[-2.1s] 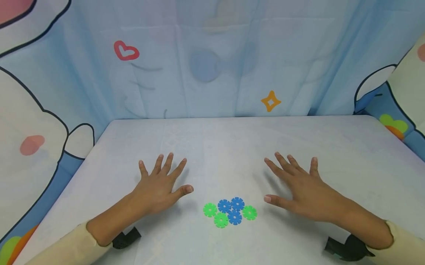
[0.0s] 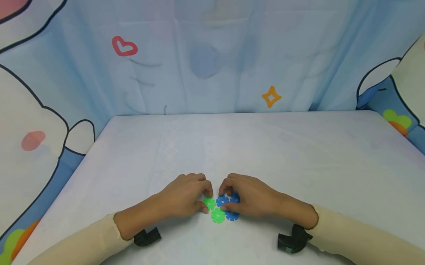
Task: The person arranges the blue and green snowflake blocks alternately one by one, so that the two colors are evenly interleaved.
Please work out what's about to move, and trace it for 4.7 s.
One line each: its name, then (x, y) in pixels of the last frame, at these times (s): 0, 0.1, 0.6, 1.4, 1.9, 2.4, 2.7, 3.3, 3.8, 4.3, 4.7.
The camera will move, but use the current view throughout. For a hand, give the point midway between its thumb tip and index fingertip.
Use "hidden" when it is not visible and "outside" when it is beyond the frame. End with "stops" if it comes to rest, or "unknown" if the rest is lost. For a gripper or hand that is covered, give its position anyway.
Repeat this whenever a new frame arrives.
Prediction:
green snowflake block: (209, 204) (209, 204) (209, 205) (205, 206) (206, 204) (204, 204) (201, 206) (199, 207) (201, 193) (199, 156) (200, 145)
blue snowflake block: (222, 202) (223, 202) (222, 201) (221, 202) (221, 202) (221, 202) (221, 202) (223, 203) (220, 197) (217, 156) (216, 139)
left hand: (221, 203) (221, 203) (220, 203) (216, 203) (221, 201) (219, 204) (216, 206) (214, 206) (215, 192) (214, 156) (216, 146)
right hand: (233, 200) (233, 200) (233, 200) (232, 201) (232, 201) (231, 201) (232, 201) (233, 202) (230, 195) (229, 156) (228, 140)

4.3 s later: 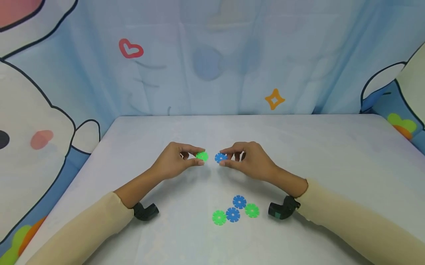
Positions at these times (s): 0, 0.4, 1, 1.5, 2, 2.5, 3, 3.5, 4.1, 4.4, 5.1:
green snowflake block: (202, 157) (204, 146) (204, 156) stops
blue snowflake block: (220, 158) (219, 140) (217, 154) stops
left hand: (217, 157) (219, 147) (219, 156) stops
right hand: (232, 158) (231, 142) (228, 153) stops

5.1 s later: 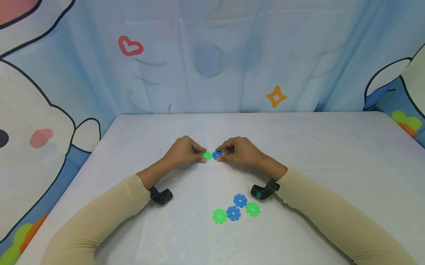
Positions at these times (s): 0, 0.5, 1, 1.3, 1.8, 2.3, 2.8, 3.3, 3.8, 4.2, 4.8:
left hand: (218, 155) (218, 155) (218, 155) (218, 155) (228, 151) (231, 154) stops
right hand: (229, 154) (229, 154) (229, 154) (229, 154) (233, 159) (259, 195) (262, 207) (263, 209) (263, 209) (261, 210) (259, 211)

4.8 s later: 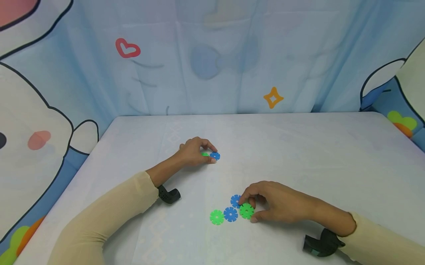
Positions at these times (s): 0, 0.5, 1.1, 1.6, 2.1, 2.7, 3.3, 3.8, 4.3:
green snowflake block: (246, 211) (246, 213) (243, 203) (236, 164) (227, 151) stops
right hand: (256, 211) (255, 213) (253, 201) (246, 165) (238, 152) stops

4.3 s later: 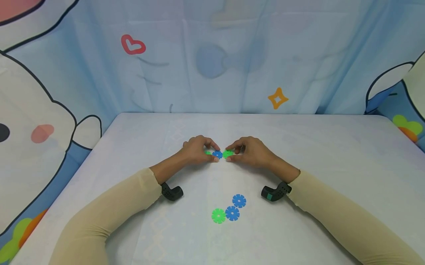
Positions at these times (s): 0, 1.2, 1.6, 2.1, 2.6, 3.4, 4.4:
right hand: (239, 154) (238, 154) (239, 154) (242, 154) (244, 181) (249, 197) (249, 200)

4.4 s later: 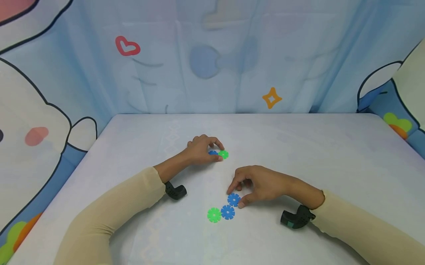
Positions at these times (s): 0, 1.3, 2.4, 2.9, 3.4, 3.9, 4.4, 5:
blue snowflake block: (234, 199) (234, 200) (230, 194) (231, 178) (235, 155) stops
right hand: (244, 198) (245, 199) (241, 192) (242, 175) (246, 154) stops

